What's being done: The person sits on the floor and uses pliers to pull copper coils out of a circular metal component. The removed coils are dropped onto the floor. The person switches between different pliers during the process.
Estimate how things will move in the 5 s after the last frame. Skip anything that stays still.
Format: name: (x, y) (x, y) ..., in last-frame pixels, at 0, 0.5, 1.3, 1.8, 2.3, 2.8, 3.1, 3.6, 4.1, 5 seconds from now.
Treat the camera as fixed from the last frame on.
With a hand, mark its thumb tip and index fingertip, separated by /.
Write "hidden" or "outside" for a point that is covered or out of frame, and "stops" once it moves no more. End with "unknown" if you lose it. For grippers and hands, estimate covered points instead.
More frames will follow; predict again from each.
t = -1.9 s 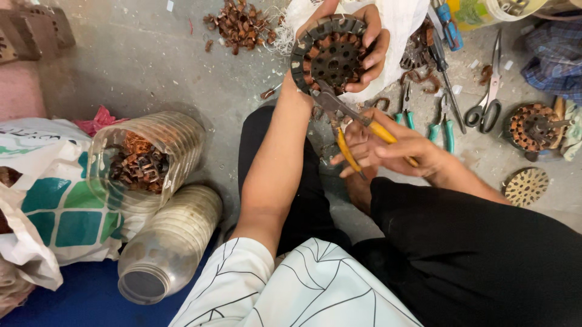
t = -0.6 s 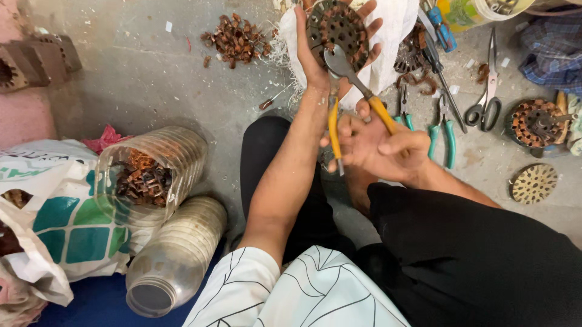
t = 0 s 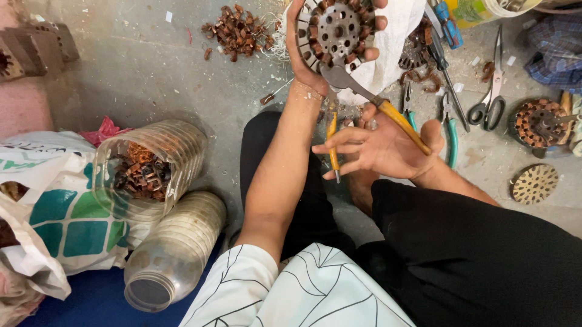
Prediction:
round metal stator with cut copper coils: (336, 32) (338, 46) (339, 58) (354, 63) (317, 31) (293, 32) (309, 39) (309, 40) (294, 39) (322, 32)
yellow-handled cutting pliers: (359, 111) (360, 123) (345, 127) (348, 127) (350, 103) (351, 120) (350, 121) (341, 124) (408, 102) (417, 86)
left hand: outside (304, 15)/(381, 19) (322, 48)/(375, 48) (361, 58)/(391, 48) (277, 1)/outside (286, 8)/(312, 15) (322, 4)/(340, 38) (314, 17)/(333, 23) (280, 24)/(300, 14) (274, 9)/outside
right hand: (438, 127)/(362, 119) (452, 121)/(358, 122) (371, 159)/(344, 134) (343, 165)/(348, 168) (356, 124)/(366, 120) (372, 174)/(348, 141) (382, 158)/(346, 132) (354, 177)/(326, 130) (390, 117)/(401, 93) (387, 128)/(392, 125)

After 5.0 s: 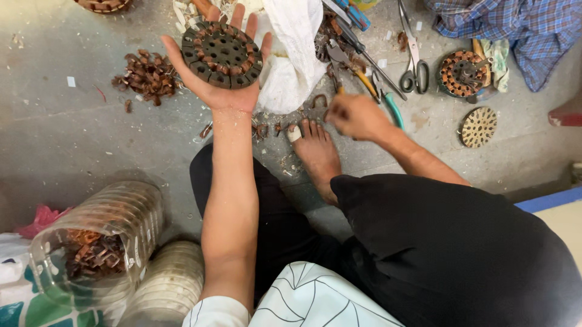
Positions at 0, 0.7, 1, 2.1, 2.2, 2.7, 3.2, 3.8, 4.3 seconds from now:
round metal stator with cut copper coils: (222, 55) (217, 54) (210, 50) (222, 53) (222, 58) (226, 71) (243, 57) (226, 67) (233, 67)
teal-handled long-nose pliers: (286, 135) (286, 135) (303, 122) (203, 159) (201, 161) (195, 169) (207, 151) (245, 154) (215, 153)
left hand: (162, 48)/(214, 11) (161, 47)/(201, 17) (154, 47)/(184, 3) (177, 72)/(201, 36) (168, 70)/(202, 34) (167, 67)/(210, 40) (189, 50)/(234, 31) (167, 52)/(219, 38) (181, 50)/(237, 34)
right hand: (329, 119)/(333, 114) (347, 111)/(354, 99) (343, 115)/(356, 110) (288, 133)/(268, 136) (287, 126)/(280, 142) (291, 129)/(285, 146) (280, 120)/(272, 130) (300, 130)/(299, 154) (290, 110)/(289, 129)

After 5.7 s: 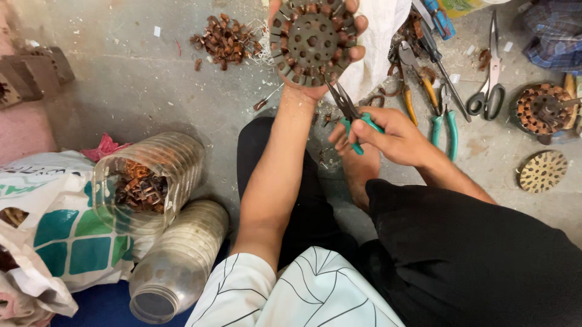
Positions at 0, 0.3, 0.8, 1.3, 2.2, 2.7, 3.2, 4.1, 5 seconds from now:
round metal stator with cut copper coils: (313, 42) (314, 48) (328, 41) (318, 38) (325, 45) (326, 41) (327, 42) (326, 46) (320, 56)
teal-handled long-nose pliers: (353, 117) (358, 110) (355, 105) (353, 116) (346, 116) (347, 105) (352, 120) (351, 108) (352, 124)
left hand: outside (277, 1)/(341, 7) (280, 6)/outside (264, 7)/outside (275, 11)/outside (286, 8)/outside (279, 10)/outside (283, 12)/outside (280, 11)/(369, 10)
right hand: (358, 124)/(356, 142) (362, 115)/(359, 134) (366, 96)/(367, 128) (367, 100)/(369, 132) (363, 108)/(361, 138) (347, 107)/(347, 123) (362, 122)/(357, 148) (363, 101)/(362, 132) (365, 109)/(371, 145)

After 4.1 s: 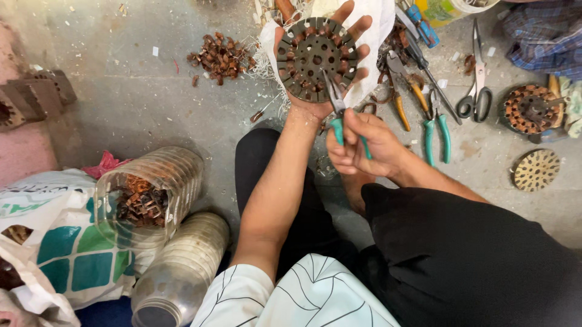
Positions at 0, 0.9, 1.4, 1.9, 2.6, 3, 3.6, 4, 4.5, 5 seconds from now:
round metal stator with cut copper coils: (316, 59) (310, 68) (313, 53) (322, 51) (313, 51) (314, 51) (305, 52) (319, 54) (310, 51) (311, 48)
teal-handled long-nose pliers: (343, 116) (345, 132) (343, 110) (343, 119) (334, 118) (333, 112) (347, 122) (344, 113) (338, 118) (341, 110)
left hand: (275, 29)/(349, 12) (271, 29)/(353, 25) (263, 38)/(317, 3) (273, 46)/(327, 6) (268, 57)/(314, 10) (263, 52)/(316, 8) (243, 34)/outside (270, 25)/(345, 10) (261, 27)/(331, 5) (256, 52)/outside
right hand: (354, 109)/(355, 139) (357, 117)/(364, 150) (357, 104)/(354, 131) (351, 123)/(335, 143) (345, 120)/(330, 141) (339, 117)/(328, 132) (360, 112)/(361, 141) (347, 118)/(343, 138) (348, 116)/(337, 143) (354, 101)/(355, 131)

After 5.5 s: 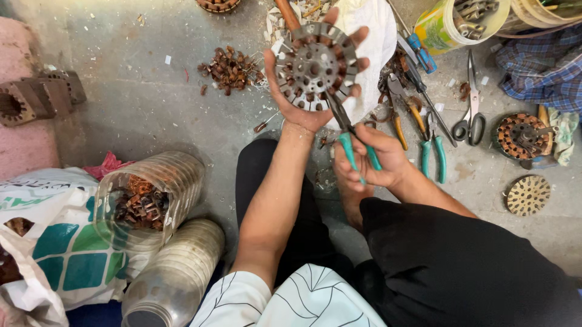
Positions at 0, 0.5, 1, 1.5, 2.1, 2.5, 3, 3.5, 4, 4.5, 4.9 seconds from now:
round metal stator with cut copper coils: (315, 67) (322, 66) (309, 61) (310, 62) (311, 62) (313, 62) (316, 66) (327, 75) (304, 68) (312, 76) (298, 77)
left hand: (262, 52)/(332, 17) (273, 48)/(338, 30) (258, 45)/(323, 18) (261, 47)/(325, 20) (261, 47)/(325, 22) (263, 50)/(328, 22) (267, 53)/(334, 27) (277, 45)/(358, 33) (258, 47)/(322, 14) (264, 55)/(328, 28) (253, 51)/(316, 33)
right hand: (362, 124)/(363, 152) (346, 131)/(356, 143) (354, 132)/(347, 158) (353, 130)/(347, 158) (352, 131)/(344, 158) (353, 126)/(345, 155) (349, 119)/(351, 144) (354, 120)/(358, 150) (351, 136)/(347, 160) (351, 120)/(352, 151) (358, 129)/(363, 160)

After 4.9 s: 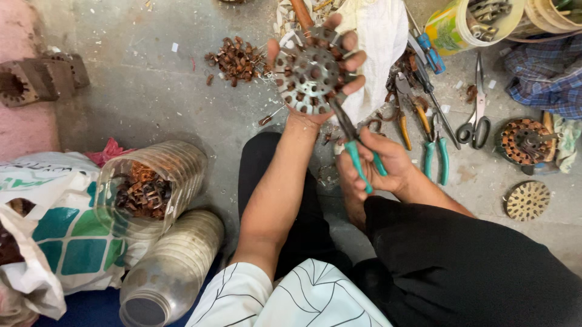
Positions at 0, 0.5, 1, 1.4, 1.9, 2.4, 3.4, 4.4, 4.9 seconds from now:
round metal stator with cut copper coils: (312, 71) (320, 75) (314, 69) (325, 75) (331, 69) (321, 61) (319, 63) (326, 68) (321, 65)
teal-handled long-nose pliers: (355, 141) (351, 139) (351, 143) (347, 135) (350, 118) (350, 129) (357, 143) (350, 142) (344, 138)
left hand: (268, 42)/(334, 27) (281, 44)/(348, 41) (275, 38)/(338, 32) (286, 43)/(355, 38) (275, 59)/(321, 13) (272, 48)/outside (266, 49)/outside (277, 45)/(342, 6) (274, 55)/(329, 4)
right hand: (367, 127)/(370, 159) (360, 129)/(363, 154) (362, 138)/(357, 166) (357, 129)/(355, 155) (361, 125)/(338, 133) (357, 128)/(355, 150) (370, 133)/(370, 160) (360, 142)/(351, 165) (357, 132)/(348, 160)

